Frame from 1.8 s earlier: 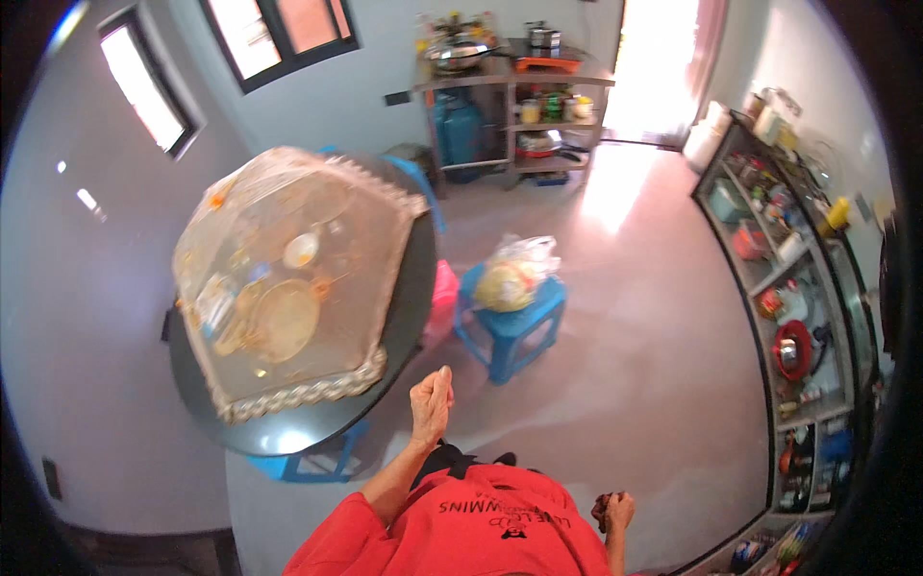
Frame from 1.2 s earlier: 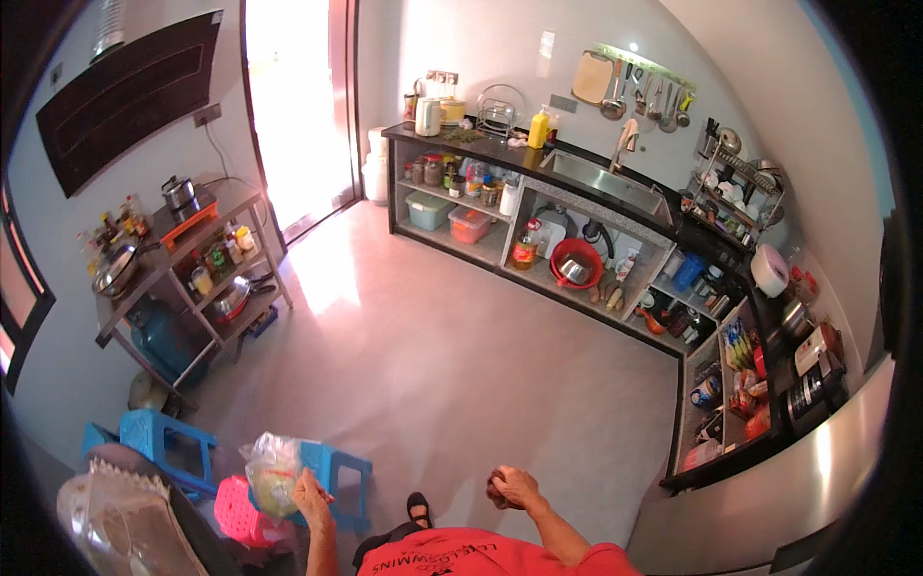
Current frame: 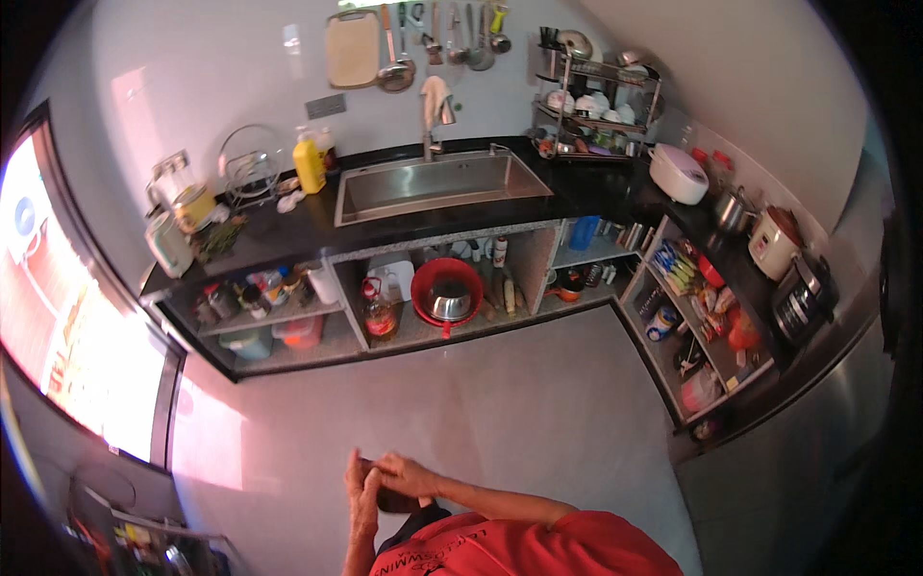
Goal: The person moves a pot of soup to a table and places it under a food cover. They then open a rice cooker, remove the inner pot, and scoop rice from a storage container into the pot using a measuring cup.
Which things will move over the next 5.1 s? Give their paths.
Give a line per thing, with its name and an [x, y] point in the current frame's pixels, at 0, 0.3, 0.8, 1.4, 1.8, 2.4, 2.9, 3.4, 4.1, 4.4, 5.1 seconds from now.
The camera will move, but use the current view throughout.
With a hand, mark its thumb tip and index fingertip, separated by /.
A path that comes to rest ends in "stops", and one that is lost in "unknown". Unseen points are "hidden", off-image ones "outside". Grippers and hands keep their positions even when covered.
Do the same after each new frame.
brown cleaning cloth: [387, 487] [442, 409] [502, 278] [561, 219] [586, 183] [637, 180] [580, 156] [585, 175] [577, 173] stops
kitchen knife with wooden handle: hidden hidden [578, 114] [578, 114] [578, 114] [578, 114] [578, 114] [578, 114] [578, 114] [573, 109] [609, 126]
left hand: [378, 472]/[360, 454] [442, 414]/[438, 402] [487, 275]/[506, 277] [548, 222]/[559, 232] [573, 200]/[570, 196] [587, 208]/[579, 195] [591, 206]/[582, 194] [593, 202]/[577, 184] [591, 197]/[588, 180] [590, 193]/[587, 184] [591, 189]/[587, 181]
right hand: [384, 470]/[378, 466] [452, 394]/[448, 394] [494, 287]/[497, 281] [558, 236]/[562, 225] [580, 204]/[580, 191] [636, 190]/[637, 185] [578, 167]/[578, 167] [589, 193]/[583, 186] [596, 157]/[596, 153] [589, 124]/[589, 109] [633, 146]/[628, 134]

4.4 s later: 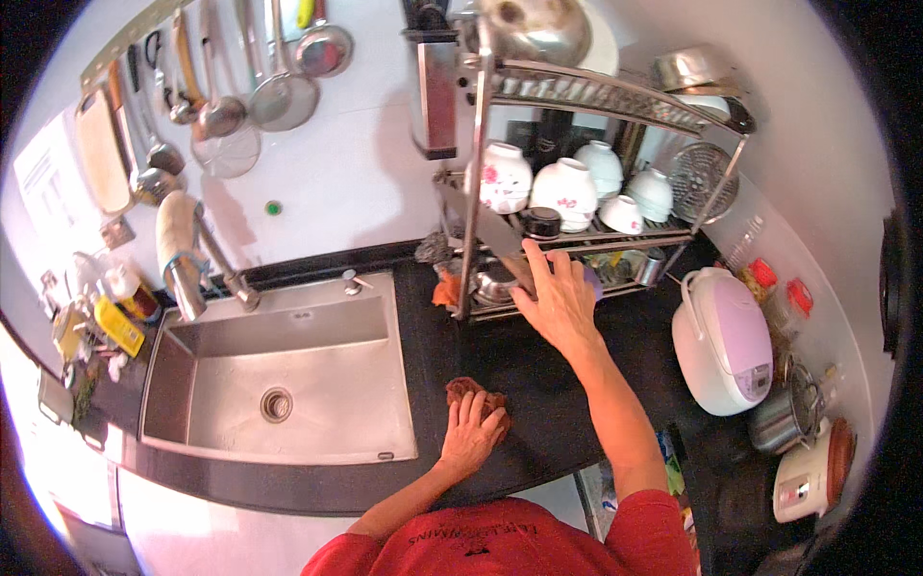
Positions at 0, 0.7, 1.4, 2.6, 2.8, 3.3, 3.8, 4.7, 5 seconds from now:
brown cleaning cloth: [473, 399] [470, 401] [456, 408] [455, 390] [475, 398] [483, 402] stops
kitchen knife with wooden handle: [493, 235] [577, 309] [428, 325] [438, 321] [444, 331] stops
pink and white rice cooker: [721, 340] [721, 340] [721, 340] [721, 340] [721, 340] [718, 338] [727, 338] [747, 316] [744, 315]
left hand: [501, 429]/[501, 408] [502, 427]/[499, 410] [496, 443]/[496, 420] [483, 425]/[485, 401] [488, 425]/[488, 401] [571, 408]/[574, 375] [731, 353]/[741, 322] [748, 226]/[731, 200] [726, 228]/[705, 204]
right hand: [524, 290]/[534, 246] [622, 394]/[621, 353] [451, 372]/[447, 347] [468, 375]/[469, 358] [578, 387]/[583, 376] [738, 377]/[751, 360] [736, 385]/[747, 367] [736, 391]/[746, 372] [759, 370]/[764, 357]

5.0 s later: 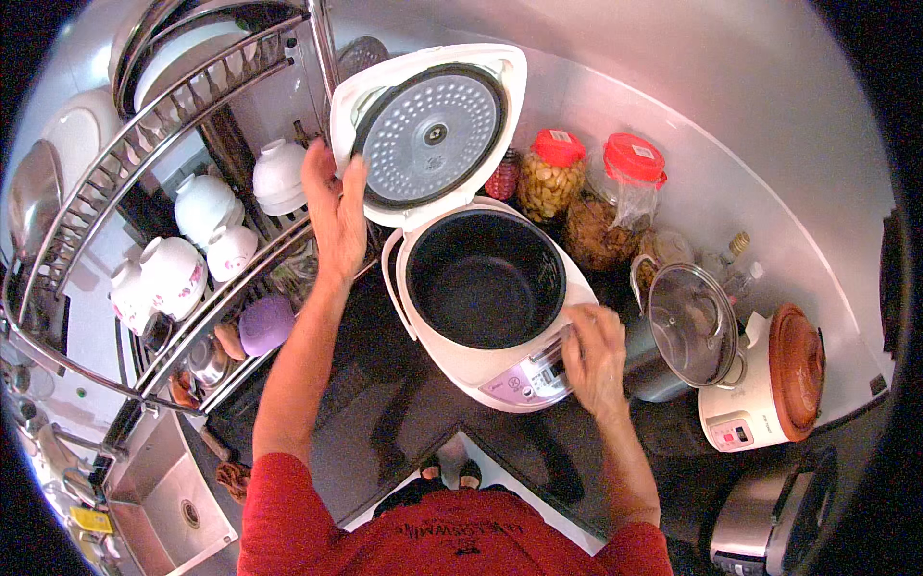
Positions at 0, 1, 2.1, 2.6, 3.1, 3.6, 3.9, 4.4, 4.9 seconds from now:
pink and white rice cooker: [483, 274] [480, 300] [480, 300] [480, 300] hidden hidden hidden hidden hidden
black rice cooker inner pot: [485, 278] [495, 263] [328, 456] outside outside hidden hidden hidden hidden
left hand: [361, 168]/[326, 149] [429, 262]/[415, 272] [316, 513]/[340, 465] outside outside unknown
right hand: [567, 337]/[570, 312] [575, 252]/[593, 261] [412, 412]/[447, 419] [287, 569]/[305, 575] outside outside outside outside outside

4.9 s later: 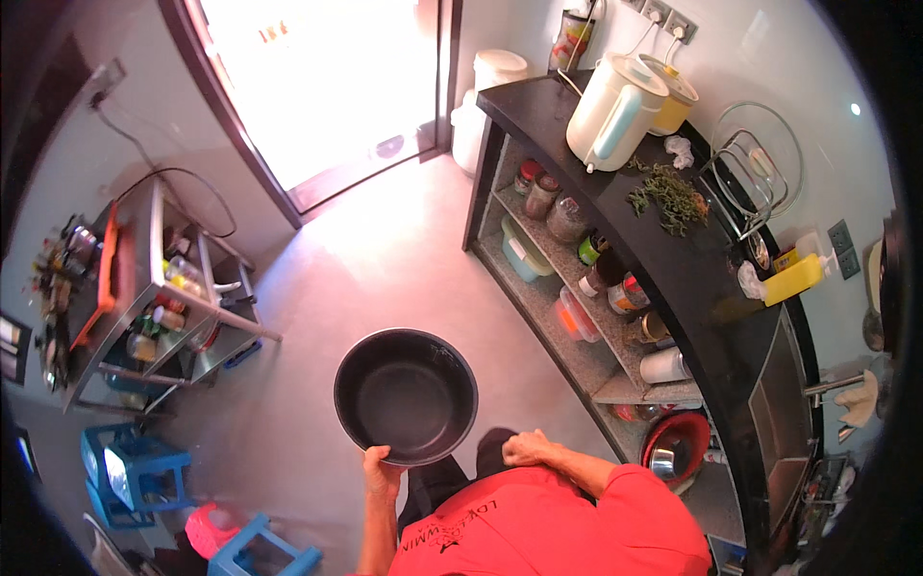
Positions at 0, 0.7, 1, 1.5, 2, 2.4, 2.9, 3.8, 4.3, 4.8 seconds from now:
black rice cooker inner pot: [405, 396] [427, 288] [438, 282] [435, 282] [436, 281] [441, 282] stops
green storage container lid: [526, 246] [526, 246] [526, 246] [531, 241] [530, 240] [525, 235] [555, 268] [566, 294] stops
left hand: [385, 451]/[388, 427] [408, 309]/[406, 299] [419, 301]/[419, 295] [417, 302]/[418, 299] [420, 299]/[418, 297] [423, 298]/[420, 296] [429, 297]/[432, 292] stops
right hand: [508, 461]/[509, 460] [519, 271]/[526, 263] [522, 253]/[527, 248] [520, 252]/[522, 247] [527, 256]/[532, 247] [528, 250]/[537, 238] [567, 283]/[567, 279] [528, 263]/[530, 256] [511, 270]/[515, 268] [517, 255]/[519, 252]

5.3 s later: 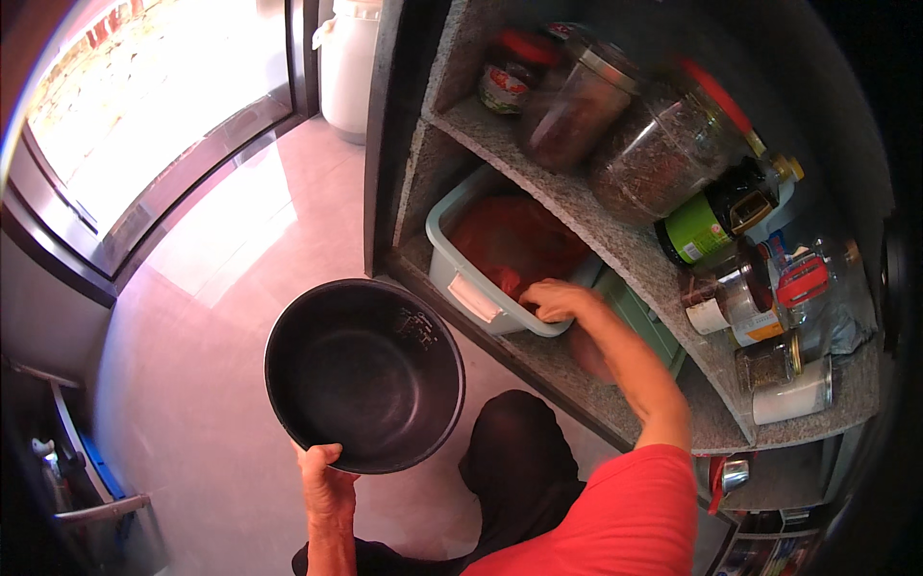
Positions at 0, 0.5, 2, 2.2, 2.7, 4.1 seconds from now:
black rice cooker inner pot: [363, 376] [362, 381] [366, 386] [369, 369] [377, 354] [351, 353]
clear plastic measuring cup: hidden hidden hidden hidden [523, 244] [531, 219]
left hand: [328, 447]/[329, 411] [333, 454]/[331, 421] [354, 470]/[348, 443] [347, 455]/[345, 428] [357, 425]/[324, 390] [330, 423]/[309, 387]
right hand: [533, 313]/[521, 308] [495, 262]/[495, 262] [487, 272]/[484, 271] [493, 257]/[491, 254] [533, 249]/[531, 241] [520, 229]/[543, 200]

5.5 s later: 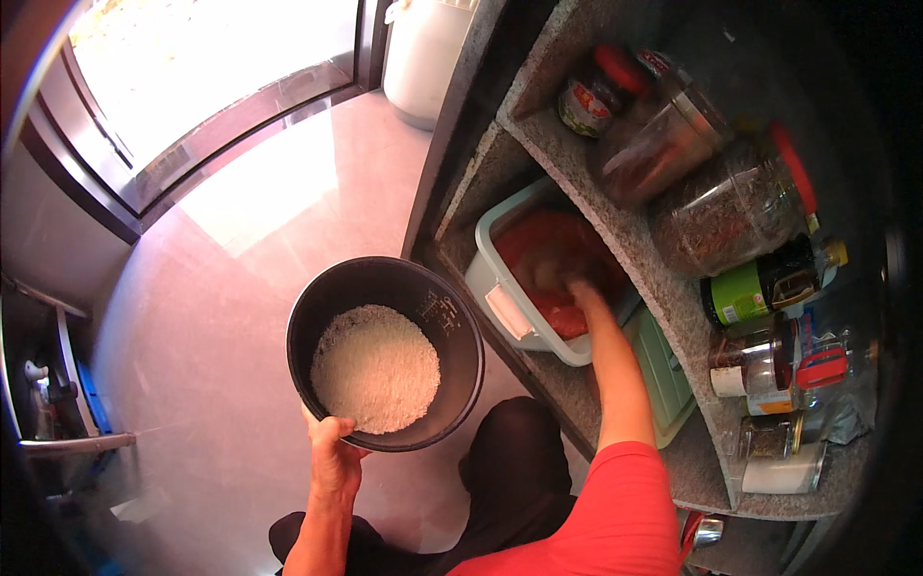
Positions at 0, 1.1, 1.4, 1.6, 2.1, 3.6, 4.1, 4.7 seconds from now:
black rice cooker inner pot: [385, 354] [387, 351] [380, 353] [375, 354] [380, 355] [367, 349] [371, 357] [378, 363]
green storage container lid: [662, 374] [662, 374] [662, 374] [662, 374] [662, 374] [660, 374] [664, 345] [592, 275]
clear plastic measuring cup: [555, 274] [556, 259] [521, 264] [491, 277] [457, 287] hidden hidden hidden
left hand: [344, 420]/[346, 386] [345, 420]/[327, 374] [341, 424]/[321, 378] [339, 427]/[318, 380] [341, 428]/[319, 377] [321, 414]/[333, 385] [325, 426]/[333, 391] [331, 430]/[333, 397]
right hand: [552, 273]/[554, 266] [577, 268]/[568, 254] [548, 272]/[541, 243] [509, 295]/[518, 250] [474, 326]/[492, 262] [642, 403]/[654, 390] [651, 350]/[665, 333] [571, 295]/[585, 279]

